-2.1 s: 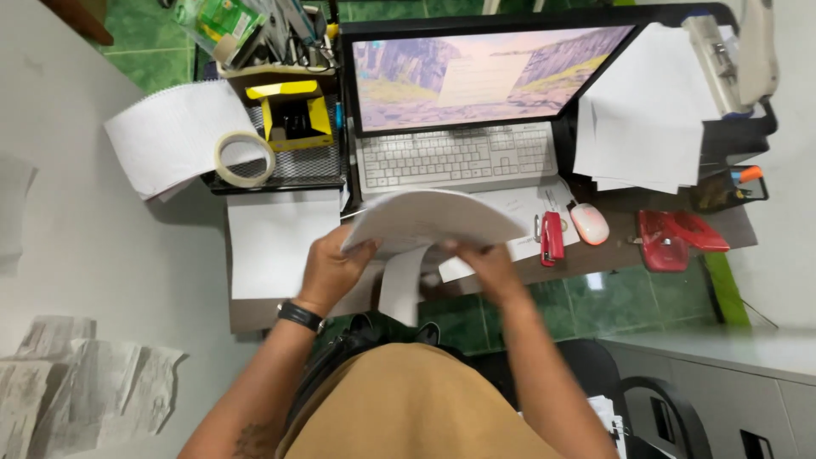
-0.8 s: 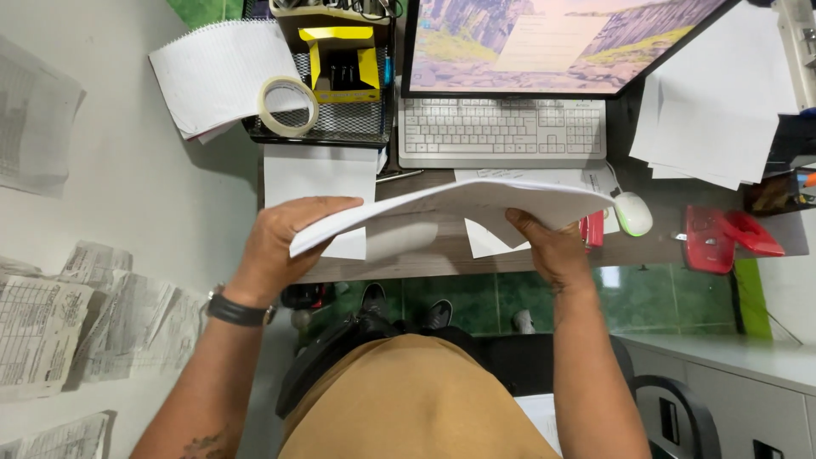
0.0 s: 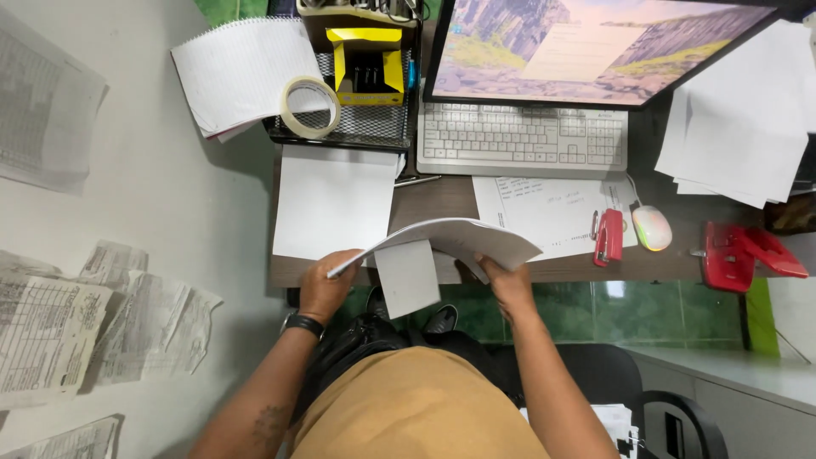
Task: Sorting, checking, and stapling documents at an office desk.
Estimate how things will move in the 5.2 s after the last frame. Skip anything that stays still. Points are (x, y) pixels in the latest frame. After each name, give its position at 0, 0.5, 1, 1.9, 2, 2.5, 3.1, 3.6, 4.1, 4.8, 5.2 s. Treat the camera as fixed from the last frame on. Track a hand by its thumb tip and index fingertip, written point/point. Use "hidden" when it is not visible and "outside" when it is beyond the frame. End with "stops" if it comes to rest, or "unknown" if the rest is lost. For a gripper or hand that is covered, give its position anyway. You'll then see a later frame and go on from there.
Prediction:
stack of forms with attached slip: (436, 242) (426, 232) (422, 242) (471, 205) (485, 204) (478, 195) (454, 193) (467, 211) (433, 246) (452, 293) (460, 295)
small red stapler: (609, 236) (609, 236) (609, 236) (609, 236) (609, 236) (609, 236) (609, 236) (609, 236) (609, 236) (572, 248) (555, 242)
left hand: (361, 260)/(362, 251) (351, 249)/(351, 244) (364, 255)/(360, 239) (417, 191)/(417, 169) (417, 186)/(430, 157) (425, 177)/(437, 175) (438, 195)/(441, 182) (451, 170)/(444, 163) (416, 221)/(409, 218) (464, 254)/(457, 246) (475, 257)/(469, 247)
right hand: (478, 254)/(482, 243) (474, 253)/(475, 246) (482, 257)/(484, 246) (501, 275)/(493, 256) (508, 279)/(502, 259) (485, 275)/(474, 258) (569, 258)/(560, 232) (514, 228)/(499, 211) (538, 265)/(534, 258) (565, 252)/(586, 238) (565, 256)/(564, 230)

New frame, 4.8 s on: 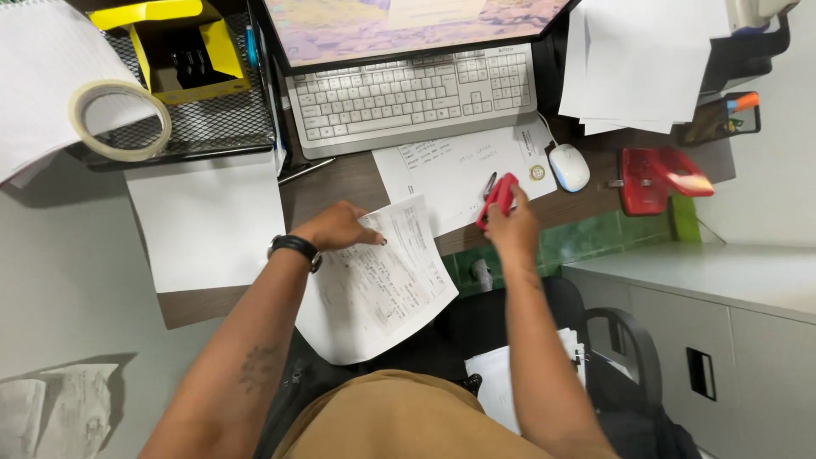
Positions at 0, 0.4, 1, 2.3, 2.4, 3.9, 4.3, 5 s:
stack of forms with attached slip: (379, 283) (391, 278) (403, 273) (405, 267) (403, 268) (405, 193) (416, 186) (431, 202)
small red stapler: (497, 200) (477, 202) (472, 203) (491, 191) (491, 193) (533, 163) stops
left hand: (380, 240)/(376, 228) (396, 235)/(392, 222) (411, 232)/(405, 220) (417, 225)/(412, 213) (415, 226)/(410, 217) (359, 178)/(360, 165) (329, 216)/(321, 198) (379, 199)/(383, 191)
right hand: (492, 205)/(513, 183) (491, 212)/(485, 184) (474, 212)/(467, 192) (446, 152)/(442, 150) (443, 151)/(441, 151) (503, 187)/(483, 178) (459, 195)/(456, 188) (467, 209)/(467, 193)

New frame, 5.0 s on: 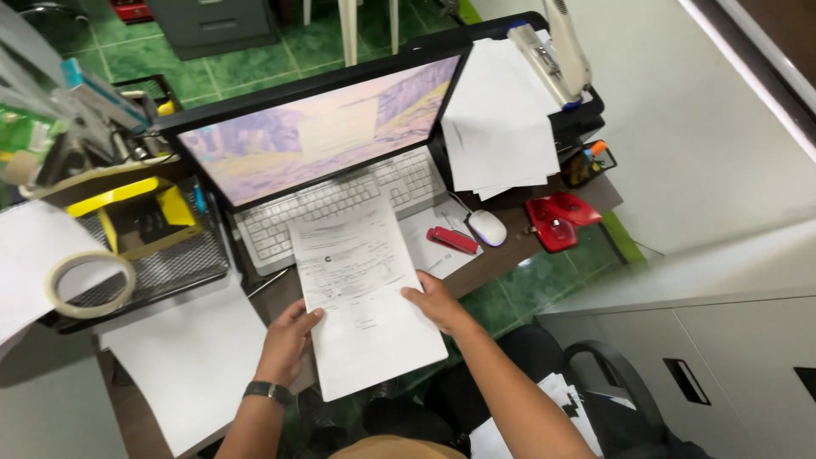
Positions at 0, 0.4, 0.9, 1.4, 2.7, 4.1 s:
stack of forms with attached slip: (365, 296) (386, 236) (400, 225) (384, 241) stops
stack of white printed forms: (500, 121) (500, 121) (500, 110) (540, 116) (290, 410) (270, 378)
left hand: (319, 308)/(323, 300) (347, 257)/(343, 251) (366, 254)/(360, 247) (351, 275)/(339, 261) outside/(185, 440) (176, 457)/(170, 443)
right hand: (401, 291)/(399, 277) (449, 215)/(455, 198) (506, 179)/(496, 143) (592, 155)/(598, 141) (386, 368)/(379, 355) (355, 351)/(351, 336)

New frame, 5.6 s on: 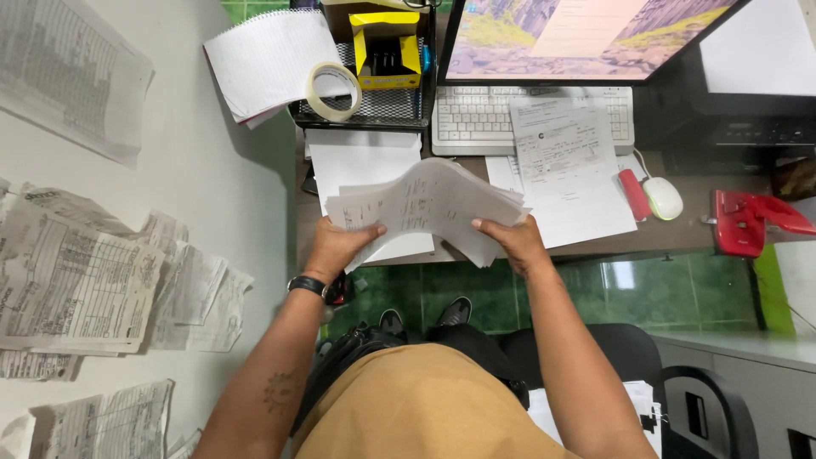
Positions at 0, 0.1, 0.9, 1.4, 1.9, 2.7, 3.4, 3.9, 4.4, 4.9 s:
stack of white printed forms: (430, 208) (423, 210) (437, 210) (464, 190) (498, 186) (499, 178) (505, 167) (423, 153) (424, 153) (486, 217)
left hand: (379, 228)/(371, 216) (371, 223)/(364, 212) (379, 225)/(374, 217) (414, 220)/(414, 154) (435, 180)/(443, 170) (464, 183)/(463, 176) (464, 192)/(461, 189) (433, 218)/(425, 205) (416, 225)/(413, 213) (423, 204)/(428, 196)
right hand: (478, 224)/(484, 206) (486, 221)/(490, 204) (496, 220)/(497, 213) (536, 184)/(530, 163) (555, 220)/(553, 183) (507, 198)/(510, 191) (507, 209)/(508, 203) (508, 238)/(505, 219) (507, 233)/(508, 208) (550, 224)/(549, 187)

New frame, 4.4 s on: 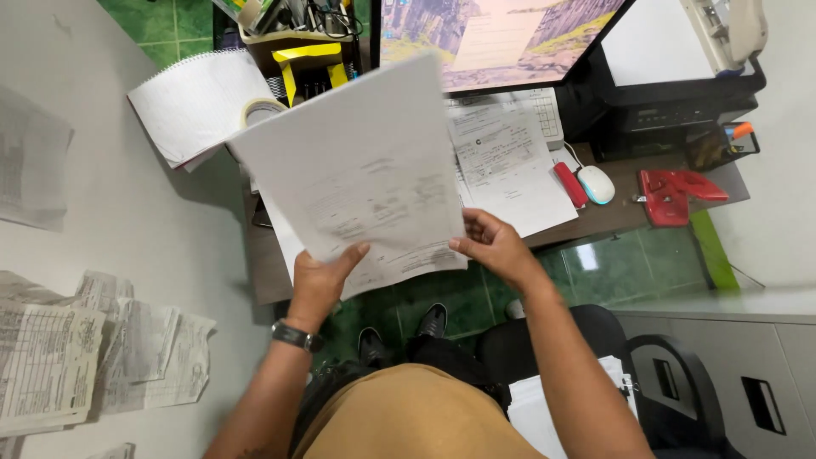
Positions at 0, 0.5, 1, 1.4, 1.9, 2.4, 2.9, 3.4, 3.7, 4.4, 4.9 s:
stack of white printed forms: (360, 179) (428, 231) (447, 216) (435, 215) (453, 215) (416, 217) (405, 246) (424, 261) (424, 243) (393, 275) (387, 285)
small red stapler: (570, 185) (570, 185) (570, 185) (570, 185) (570, 185) (570, 185) (570, 185) (570, 185) (570, 185) (603, 164) (429, 227)
left hand: (362, 250)/(359, 238) (362, 229)/(367, 221) (368, 224)/(370, 205) (387, 239)/(384, 233) (377, 231)/(372, 226) (368, 220)/(372, 216) (371, 232)/(374, 231) (405, 231)/(402, 236) (395, 224)/(389, 227) (362, 252)/(358, 255) (362, 251)/(358, 250)
right hand: (454, 243)/(451, 218) (490, 228)/(483, 193) (506, 212)/(506, 200) (471, 247)/(479, 235) (479, 253)/(479, 244) (433, 295)/(428, 284) (495, 262)/(511, 239) (440, 200)/(435, 203) (526, 189)/(537, 176) (597, 177)/(612, 165) (441, 234)/(432, 217)

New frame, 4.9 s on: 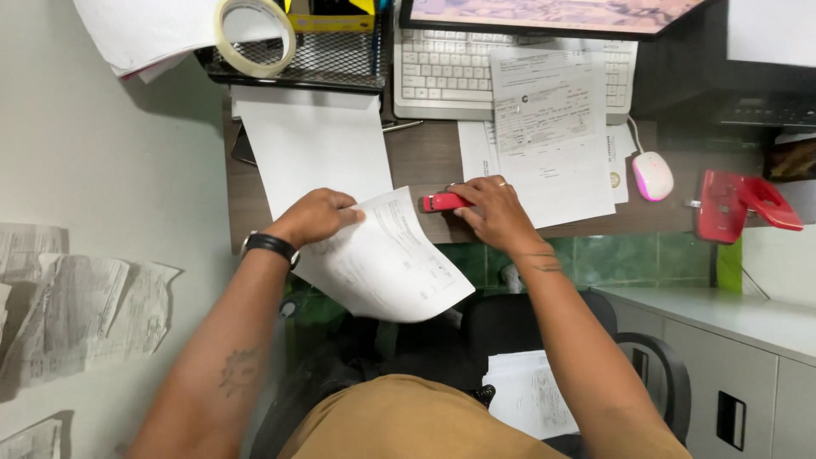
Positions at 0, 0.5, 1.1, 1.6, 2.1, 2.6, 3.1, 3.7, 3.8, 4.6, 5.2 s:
stack of forms with attached slip: (553, 135) (553, 135) (553, 135) (553, 135) (553, 135) (553, 135) (558, 139) (568, 147) (575, 141) (375, 241) (274, 281)
stack of white printed forms: (383, 259) (372, 278) (379, 271) (374, 259) (383, 270) (378, 257) (352, 219) (355, 215) (359, 216) (282, 201) (266, 187)
small red stapler: (446, 201) (431, 201) (462, 182) (463, 172) (444, 194) (444, 173) stops
blank white paper sheets: (316, 153) (316, 153) (316, 153) (316, 153) (316, 153) (316, 153) (316, 153) (316, 153) (316, 153) (316, 153) (294, 151)
left hand: (361, 215)/(356, 209) (370, 213)/(367, 212) (377, 209)/(374, 206) (374, 202)/(371, 199) (357, 227)/(354, 226) (323, 230)/(329, 238) (296, 200)/(305, 198) (306, 207)/(309, 199) (306, 207)/(312, 199) (307, 229)/(314, 219) (221, 283)/(235, 266)
right hand: (458, 212)/(452, 189) (438, 209)/(426, 186) (405, 142)/(408, 143) (405, 131)/(408, 132) (441, 200)/(438, 176) (486, 150)/(520, 123) (487, 135)/(529, 103) (513, 134)/(523, 124) (524, 131)/(532, 119) (327, 223)/(326, 212) (336, 195)/(345, 193)

